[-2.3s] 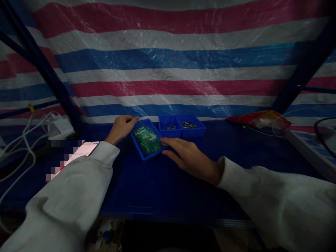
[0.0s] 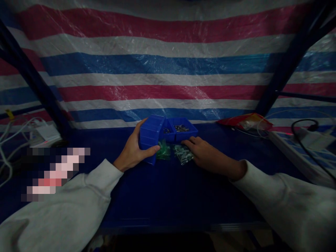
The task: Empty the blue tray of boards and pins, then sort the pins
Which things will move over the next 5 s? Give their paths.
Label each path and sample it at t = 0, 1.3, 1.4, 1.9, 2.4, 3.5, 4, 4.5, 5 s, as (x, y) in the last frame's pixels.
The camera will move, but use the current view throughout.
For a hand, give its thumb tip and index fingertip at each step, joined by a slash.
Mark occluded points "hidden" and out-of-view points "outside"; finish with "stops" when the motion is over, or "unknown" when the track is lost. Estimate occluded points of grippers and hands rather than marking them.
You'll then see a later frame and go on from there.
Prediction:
blue plastic tray: (151, 138) (146, 139) (147, 139) (140, 133) (137, 131) (141, 131) stops
bunch of green bagged boards: (172, 152) (162, 163) (159, 162) (156, 163) (168, 164) (168, 164) (170, 163) (176, 160) (177, 163)
left hand: (159, 147)/(150, 118) (151, 142)/(152, 132) (151, 143)/(151, 131) (137, 126)/(139, 124) (128, 118)/(135, 123) (156, 137)/(158, 133) (169, 159)/(171, 150) (167, 158)/(171, 148) (174, 175)/(170, 163)
right hand: (196, 152)/(182, 143) (158, 160)/(153, 154) (157, 162)/(153, 156) (157, 170)/(151, 160) (164, 151)/(160, 144) (180, 136)/(171, 134) (174, 164)/(170, 154) (186, 168)/(176, 147) (189, 168)/(176, 150)

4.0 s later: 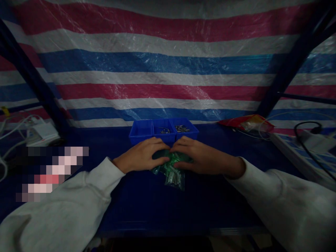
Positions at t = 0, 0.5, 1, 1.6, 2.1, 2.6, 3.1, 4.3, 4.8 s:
bunch of green bagged boards: (170, 165) (176, 162) (177, 164) (174, 165) (173, 162) (169, 165) (172, 166) (174, 168) (169, 168)
left hand: (169, 160)/(171, 151) (167, 159)/(171, 149) (175, 177)/(170, 164) (168, 174)/(170, 152) (165, 170)/(165, 149) (148, 169)/(152, 151) (159, 169)/(163, 149) (169, 185)/(171, 152) (154, 139)/(157, 132)
right hand: (174, 166)/(170, 155) (186, 169)/(176, 148) (190, 170)/(177, 151) (179, 158)/(174, 154) (176, 148)/(170, 142) (189, 172)/(178, 151) (192, 177)/(179, 156) (186, 176)/(177, 155) (186, 138)/(177, 132)

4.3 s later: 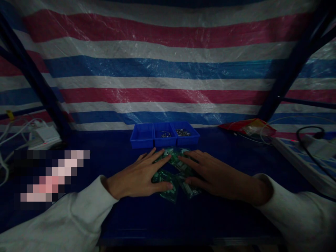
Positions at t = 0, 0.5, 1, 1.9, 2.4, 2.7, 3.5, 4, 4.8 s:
blue plastic tray: (165, 134) (165, 134) (165, 134) (165, 134) (165, 130) (171, 126) (178, 138) (172, 139) (168, 140)
small bunch of metal pins: (166, 135) (166, 135) (166, 135) (166, 135) (166, 130) (171, 127) (181, 149) (173, 150) (165, 166)
left hand: (170, 190)/(172, 156) (155, 143)/(158, 136) (157, 141)/(158, 138) (158, 142)/(158, 140) (159, 138)/(159, 135) (163, 137)/(163, 134) (174, 178)/(166, 145) (175, 181)/(165, 150) (175, 180)/(169, 150)
right hand: (187, 182)/(178, 160) (187, 142)/(178, 136) (183, 139)/(176, 137) (183, 140)/(175, 137) (182, 135)/(177, 133) (185, 121)/(180, 128) (184, 138)/(187, 122) (177, 144)/(181, 119) (176, 153)/(175, 125)

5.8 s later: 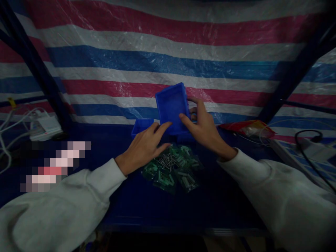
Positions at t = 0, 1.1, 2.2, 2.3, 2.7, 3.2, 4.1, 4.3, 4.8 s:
blue plastic tray: (173, 111) (167, 130) stops
large bunch of metal pins: hidden hidden hidden hidden hidden hidden (183, 130) (183, 130) (190, 131)
left hand: (169, 143)/(171, 123) (160, 136)/(160, 132) stops
right hand: (181, 115)/(187, 99) (184, 135)/(175, 131) (183, 135)/(174, 131) (183, 135)/(174, 131) (183, 135)/(174, 131) (184, 135)/(174, 132) (193, 128)/(193, 130) (193, 131)/(192, 133) (199, 127)/(200, 127)

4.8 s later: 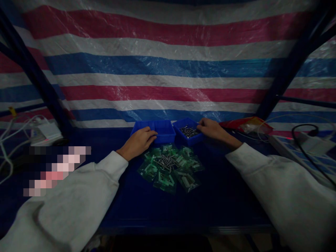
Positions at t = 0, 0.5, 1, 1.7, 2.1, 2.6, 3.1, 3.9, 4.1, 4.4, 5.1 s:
blue plastic tray: (188, 131) (190, 132) (184, 125) (176, 130) (172, 131) (165, 133) (161, 131) (168, 131) (169, 129) stops
large bunch of metal pins: (189, 131) (189, 132) (182, 128) (175, 134) (172, 137) (165, 142) (161, 147) (165, 152) (164, 154) (164, 156) (173, 152)
left hand: (156, 137)/(158, 135) (157, 137)/(158, 133) (171, 134)/(171, 144) (167, 139)/(159, 151) (176, 157)/(169, 130) (172, 162)/(166, 136) (166, 159)/(164, 136) (159, 158)/(165, 139) (145, 160)/(150, 141) (139, 183)/(125, 159) (181, 173)/(170, 136)
right hand: (197, 127)/(198, 127) (194, 128)/(192, 129) (190, 120)/(189, 116) (181, 124)/(184, 116) (177, 126)/(181, 113) (168, 130)/(173, 112) (162, 132)/(168, 113) (169, 131)/(175, 113) (170, 131)/(177, 113) (171, 131)/(178, 114) (174, 132)/(180, 114)

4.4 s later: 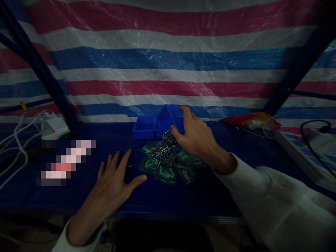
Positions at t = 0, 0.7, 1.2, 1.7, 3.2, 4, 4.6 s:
blue plastic tray: (171, 125) (173, 123) (179, 123) (187, 122) (187, 122) (196, 123) (202, 109)
large bunch of metal pins: (164, 149) (173, 146) (179, 146) (184, 149) (182, 152) (177, 156) (177, 156)
left hand: (141, 174)/(128, 152) (182, 166)/(171, 131) (183, 154)/(182, 139) (189, 165)/(180, 139) (176, 147)/(174, 145) (191, 150)/(190, 145) (176, 127)/(180, 125)
right hand: (172, 126)/(180, 109) (176, 126)/(183, 108) (182, 127)/(188, 108) (191, 128)/(198, 108) (191, 129)/(197, 110) (202, 133)/(207, 111) (210, 112)/(216, 98)

